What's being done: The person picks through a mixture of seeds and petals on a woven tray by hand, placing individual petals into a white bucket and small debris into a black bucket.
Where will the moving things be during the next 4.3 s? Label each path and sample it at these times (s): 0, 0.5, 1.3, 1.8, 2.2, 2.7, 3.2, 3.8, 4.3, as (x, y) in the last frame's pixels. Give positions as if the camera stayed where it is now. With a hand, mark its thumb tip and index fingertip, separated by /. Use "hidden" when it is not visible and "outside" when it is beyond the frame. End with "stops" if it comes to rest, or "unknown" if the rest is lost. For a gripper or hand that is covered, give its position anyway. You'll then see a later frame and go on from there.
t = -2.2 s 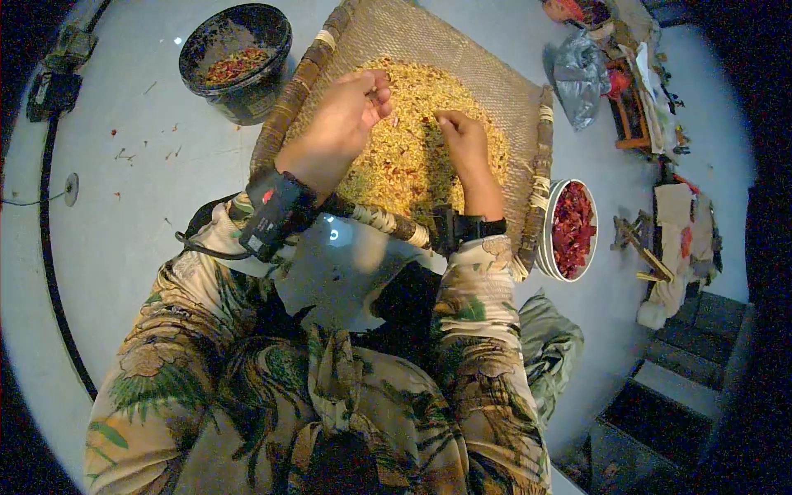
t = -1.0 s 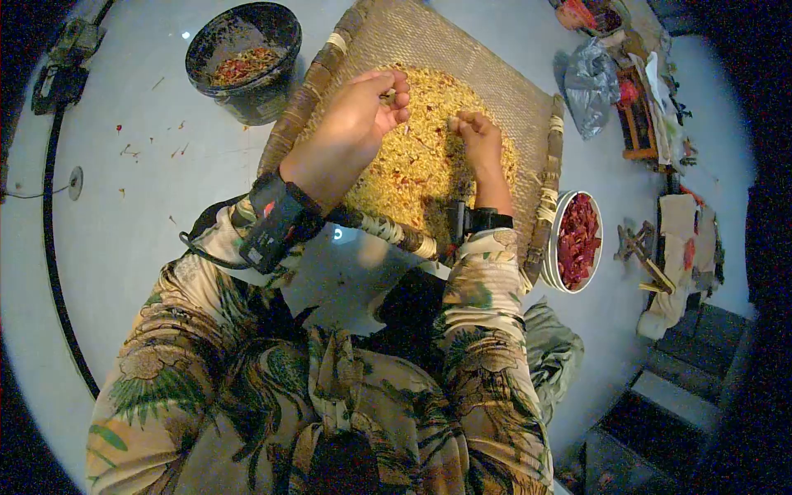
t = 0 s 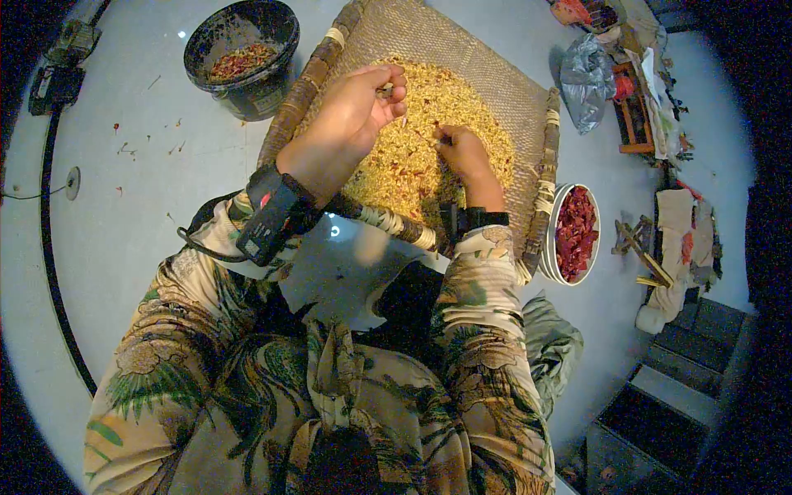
small bunch of dried stems and debris: (385, 90) (383, 91) (396, 95) (395, 91) (393, 94) (395, 95) stops
left hand: (395, 77)/(403, 75) (397, 85)/(404, 74) (409, 86)/(415, 83) (404, 76)/(412, 79) (401, 77)/(408, 79) (409, 94)/(417, 83) (409, 85)/(416, 88) (404, 81)/(415, 85) (403, 81)/(413, 85)
right hand: (441, 144)/(442, 133) (487, 147)/(495, 144) (435, 132)/(465, 123) (465, 129)/(471, 124) (513, 170)/(514, 161) (503, 187)/(509, 184) (480, 153)/(478, 150) (457, 162)/(461, 157) (473, 157)/(476, 156)

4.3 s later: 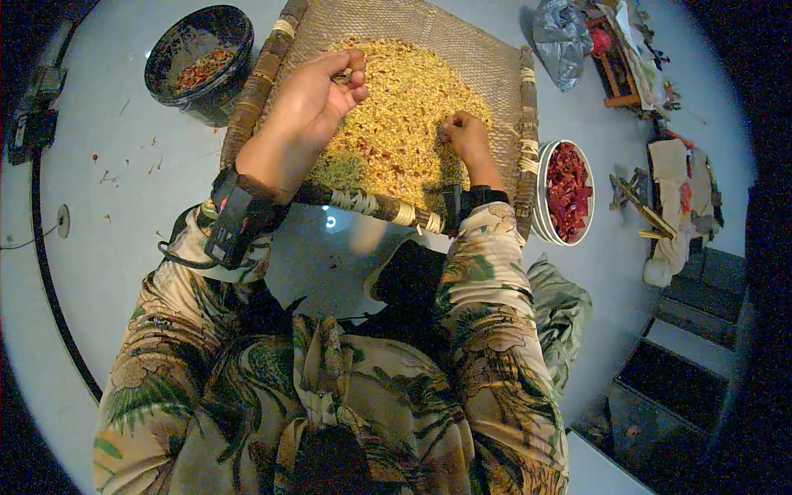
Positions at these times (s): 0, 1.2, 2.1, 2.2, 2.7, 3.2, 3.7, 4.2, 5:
small bunch of dried stems and debris: (343, 77) (363, 96) (343, 86) (319, 77) hidden hidden hidden hidden hidden
left hand: (344, 56)/(356, 58) (369, 73)/(380, 80) (326, 56)/(346, 65) (303, 49)/(323, 54) (156, 38)/(176, 43) (177, 59)/(200, 58) (282, 104)/(303, 101) (323, 121)/(337, 123) (375, 116)/(384, 120)
right hand: (445, 125)/(448, 123) (439, 100)/(435, 105) (430, 80)/(420, 81) (431, 80)/(421, 82) (443, 81)/(434, 83) (438, 96)/(432, 98) (467, 155)/(470, 158) (441, 171)/(454, 172) (449, 126)/(456, 120)

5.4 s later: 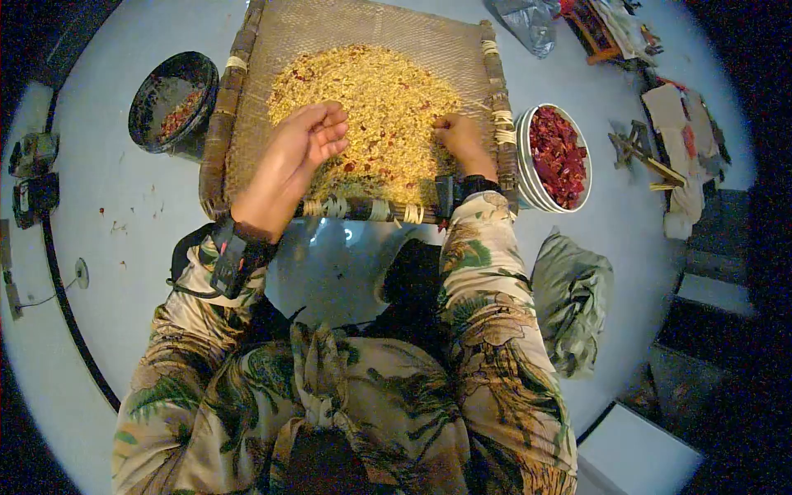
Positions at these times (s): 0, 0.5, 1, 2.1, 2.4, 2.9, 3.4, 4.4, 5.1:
left hand: (322, 107)/(336, 108) (319, 99)/(335, 101) (325, 109)/(341, 111) (326, 112)/(341, 112) (327, 112)/(340, 113) (325, 113)/(340, 113) (329, 113)/(342, 114) (339, 117)/(353, 120) (331, 113)/(346, 115)
right hand: (438, 130)/(443, 125) (430, 129)/(436, 127) (433, 144)/(437, 141) (408, 139)/(411, 133) (406, 140)/(403, 131) (408, 127)/(414, 127) (400, 114)/(401, 117) (392, 96)/(388, 103) (394, 96)/(393, 98)

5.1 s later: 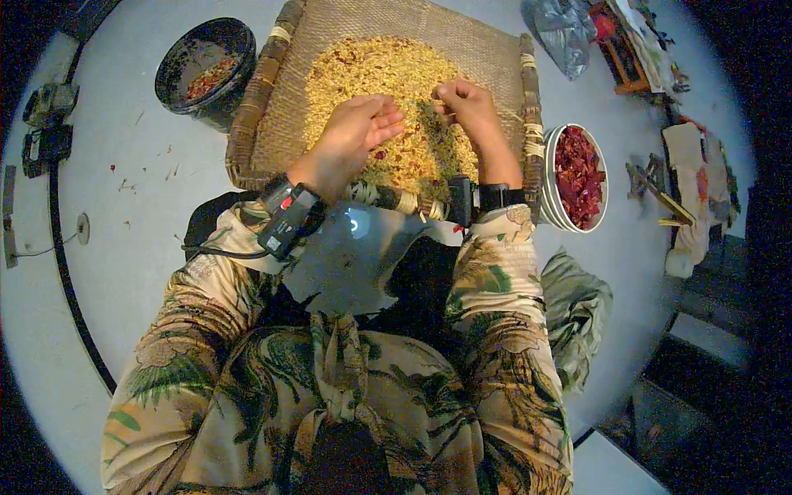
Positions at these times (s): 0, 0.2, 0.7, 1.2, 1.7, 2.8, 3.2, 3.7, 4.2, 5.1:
left hand: (378, 97)/(392, 101) (375, 99)/(385, 99) (371, 96)/(382, 94) (370, 92)/(382, 92) (373, 97)/(384, 97) (370, 85)/(382, 89) (362, 70)/(371, 70) (354, 75)/(362, 62) (347, 71)/(353, 70) (335, 57)/(346, 53)
right hand: (439, 91)/(436, 94) (436, 110)/(438, 108) (421, 119)/(427, 110) (437, 98)/(431, 101) (435, 96)/(433, 100) (447, 124)/(452, 129) (429, 143)/(439, 140) (427, 106)/(428, 115) (432, 111)/(435, 118) (396, 133)/(385, 115)

